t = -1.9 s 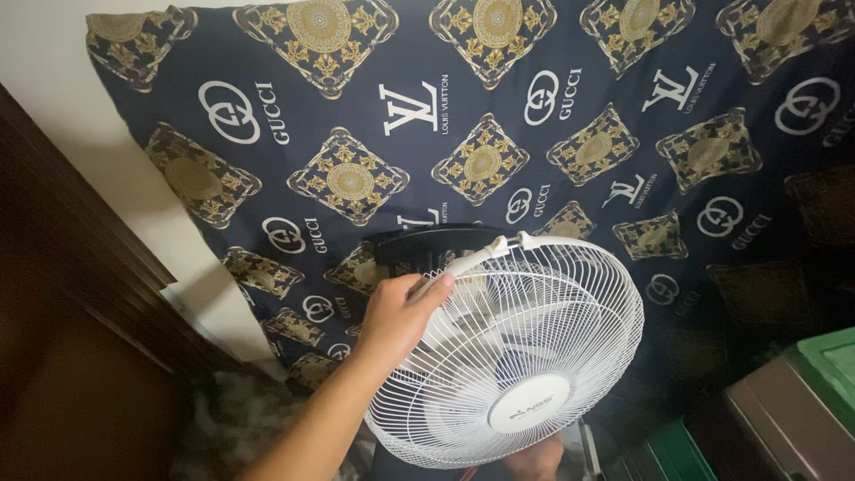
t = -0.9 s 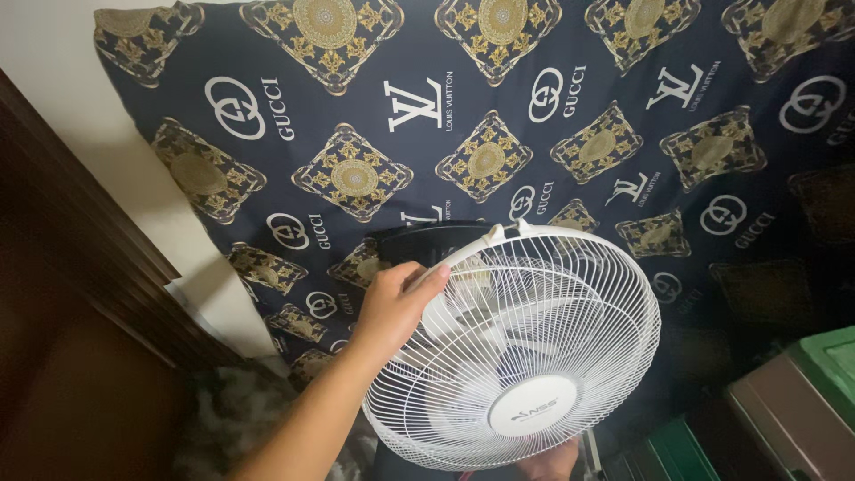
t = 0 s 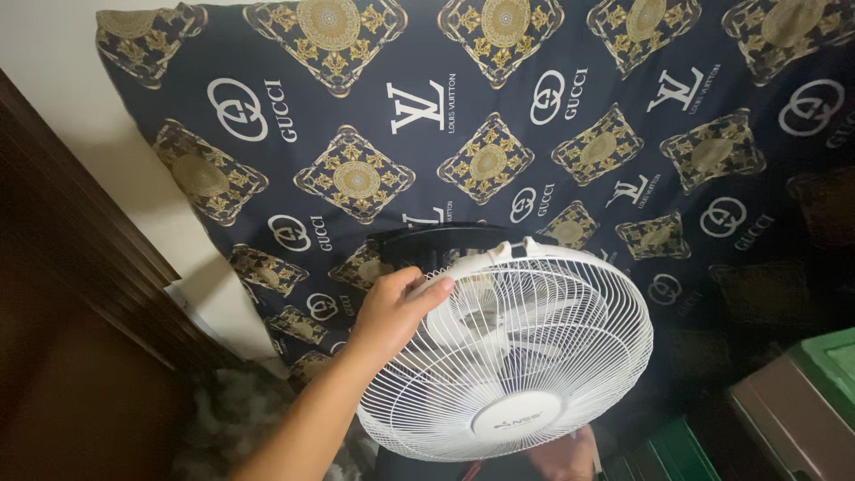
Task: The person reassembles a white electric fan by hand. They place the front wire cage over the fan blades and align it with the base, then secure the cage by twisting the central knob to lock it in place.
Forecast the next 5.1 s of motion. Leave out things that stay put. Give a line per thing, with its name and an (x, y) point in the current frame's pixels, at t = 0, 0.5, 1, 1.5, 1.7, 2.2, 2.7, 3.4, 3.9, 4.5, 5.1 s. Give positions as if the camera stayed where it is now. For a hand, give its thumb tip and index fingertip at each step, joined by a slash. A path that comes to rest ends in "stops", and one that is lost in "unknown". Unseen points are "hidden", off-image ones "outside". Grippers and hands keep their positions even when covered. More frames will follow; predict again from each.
white wire front fan cage with plastic rim: (505, 355) (503, 363) (492, 354) (495, 367) (501, 370) (511, 369) (507, 365) (510, 368) (507, 367) (517, 374) (515, 374)
left hand: (449, 284)/(423, 309) (454, 295)/(429, 316) (443, 284)/(414, 307) (457, 294)/(427, 316) (459, 295)/(427, 315) (449, 299)/(423, 320) (443, 288)/(440, 314) (451, 302)/(448, 321) (454, 298)/(446, 315) (455, 308)/(449, 322) (449, 319)/(441, 323)
right hand: (578, 407)/(540, 390) (595, 399)/(561, 382) (625, 370)/(600, 354) (631, 308)/(608, 307) (617, 293)/(607, 315) (624, 293)/(614, 322) (620, 296)/(612, 318) (577, 313)/(571, 323) (575, 308)/(567, 315) (573, 309)/(559, 299) (577, 308)/(564, 299)

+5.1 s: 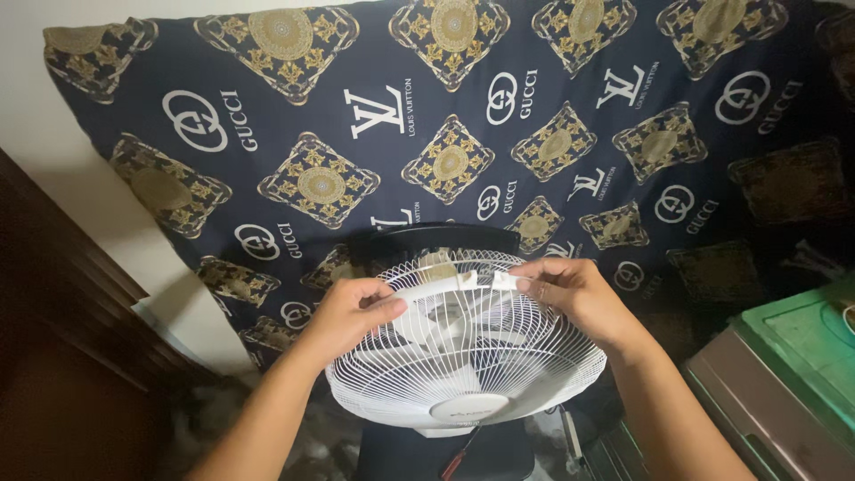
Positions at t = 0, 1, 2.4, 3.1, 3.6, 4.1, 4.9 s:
white wire front fan cage with plastic rim: (466, 353) (470, 353) (469, 346) (468, 343) (477, 332) (475, 323) (463, 307)
left hand: (403, 305)/(397, 310) (451, 302)/(447, 274) (437, 310)/(431, 283) (411, 285)/(381, 307) (342, 279)/(359, 292) (319, 306)/(338, 302) (328, 343)/(341, 337)
right hand: (521, 286)/(510, 279) (506, 289)/(503, 278) (548, 289)/(547, 303) (566, 261)/(548, 287) (589, 248)/(572, 272) (596, 239)/(582, 264) (601, 228)/(585, 253)

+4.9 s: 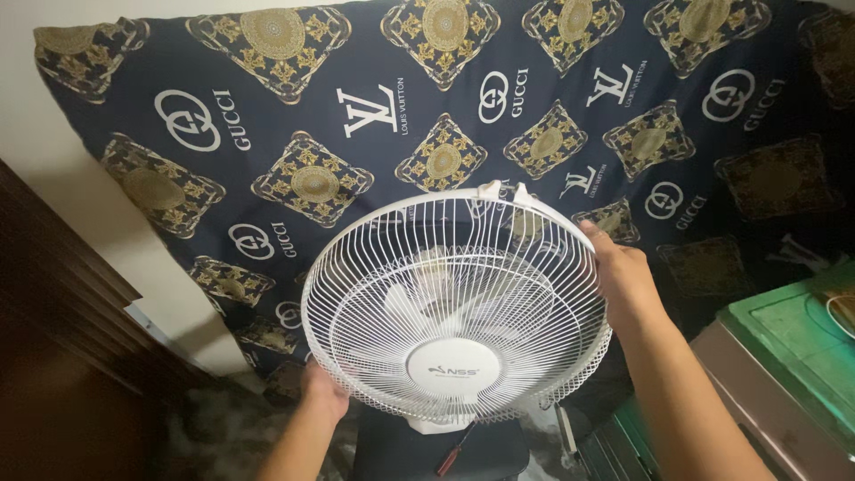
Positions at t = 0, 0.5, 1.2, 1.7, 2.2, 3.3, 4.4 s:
white wire front fan cage with plastic rim: (456, 307) (455, 305) (453, 300) (444, 289) (452, 294) (447, 281) (449, 289)
left hand: (323, 347)/(336, 340) (321, 346)/(338, 336) (331, 358)/(364, 359) (323, 356)/(354, 349) (325, 354)/(358, 351) (346, 362)/(381, 357) (345, 367)/(364, 367)
right hand: (587, 227)/(572, 252) (594, 225)/(576, 243) (591, 222)/(569, 231) (590, 222)/(568, 233) (595, 223)/(575, 235) (612, 215)/(585, 224) (610, 222)/(573, 237)

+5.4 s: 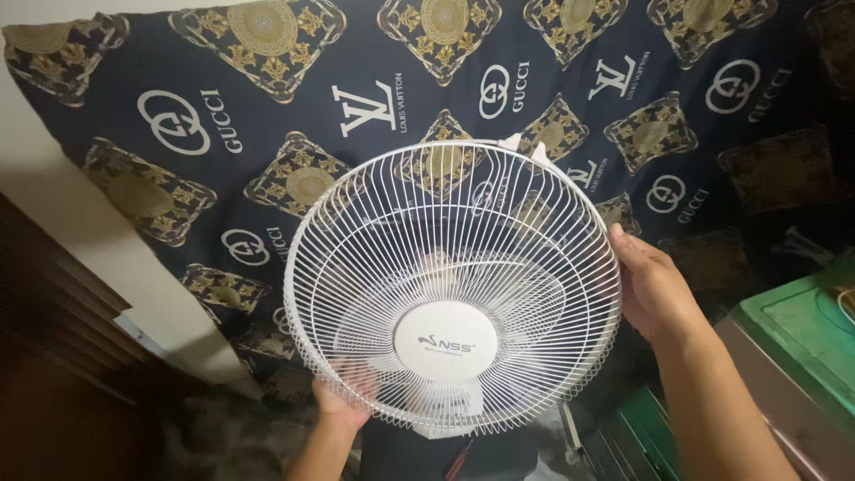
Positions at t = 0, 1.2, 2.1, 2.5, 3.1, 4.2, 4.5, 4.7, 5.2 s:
white wire front fan cage with plastic rim: (452, 287) (452, 281) (457, 287) (461, 310) (448, 303) (448, 323) (448, 334) (448, 339) (448, 350)
left hand: (339, 359)/(343, 378) (325, 355)/(353, 346) (271, 306)/(298, 294) (281, 291)/(309, 290) (287, 265)/(308, 267) (351, 257)/(350, 282) (366, 269)/(356, 295) (367, 272)/(357, 300) (421, 281)/(399, 297)
right hand: (619, 230)/(586, 236) (621, 229)/(584, 241) (629, 231)/(591, 239) (622, 246)/(591, 260) (604, 250)/(574, 255) (582, 260)/(565, 277) (534, 261)/(531, 272) (527, 262)/(528, 277) (497, 276)/(505, 285)

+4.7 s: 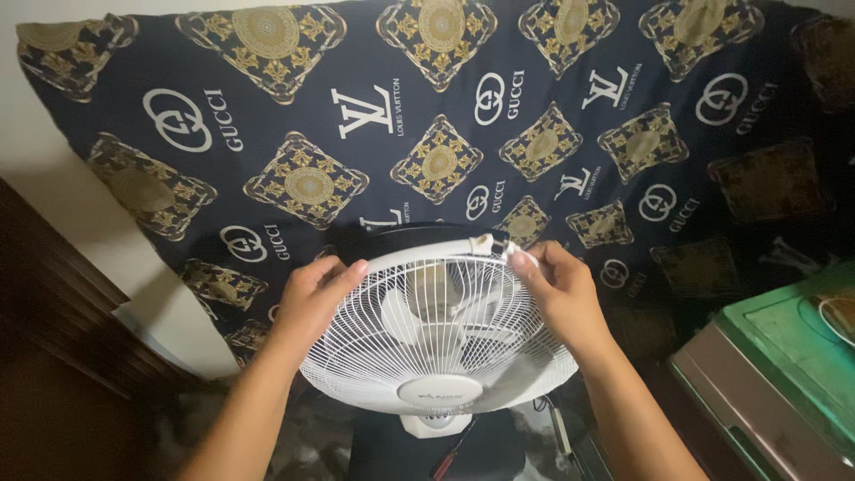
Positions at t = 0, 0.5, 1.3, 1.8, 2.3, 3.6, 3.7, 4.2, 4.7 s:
left hand: (362, 265)/(352, 291) (413, 274)/(392, 289) (422, 280)/(397, 295) (420, 284)/(395, 297) (421, 295)/(415, 287) (421, 295)/(405, 300) (422, 296)/(403, 300) (419, 300)/(405, 312) (432, 289)/(410, 308)
right hand: (517, 256)/(518, 271) (487, 270)/(496, 278) (483, 277)/(481, 277) (481, 282)/(485, 285) (483, 285)/(484, 287) (478, 286)/(480, 286) (477, 286)/(479, 284) (472, 289)/(480, 285) (468, 291)/(474, 287)

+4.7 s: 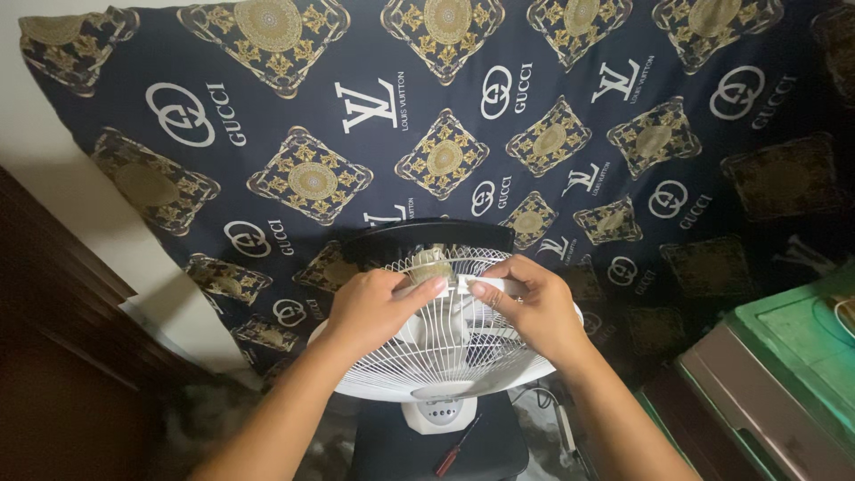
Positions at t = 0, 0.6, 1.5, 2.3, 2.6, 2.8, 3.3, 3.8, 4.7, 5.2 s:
white wire front fan cage with plastic rim: (446, 341) (440, 346) (441, 341) (444, 338) (441, 339) (443, 338) (452, 332) (459, 323) stops
left hand: (440, 287)/(416, 305) (437, 286)/(417, 307) (419, 263)/(387, 298) (413, 267)/(387, 298) (414, 267)/(392, 299) (414, 265)/(391, 298) (406, 251)/(387, 286) (404, 243)/(385, 280) (398, 240)/(378, 276) (401, 247)/(383, 283)
right hand: (476, 290)/(483, 285) (484, 289)/(488, 284) (562, 276)/(544, 294) (563, 274)/(546, 291) (563, 275)/(541, 288) (570, 276)/(547, 287) (568, 345)/(546, 336) (530, 376)/(508, 364) (537, 380)/(511, 364) (540, 371)/(510, 364)

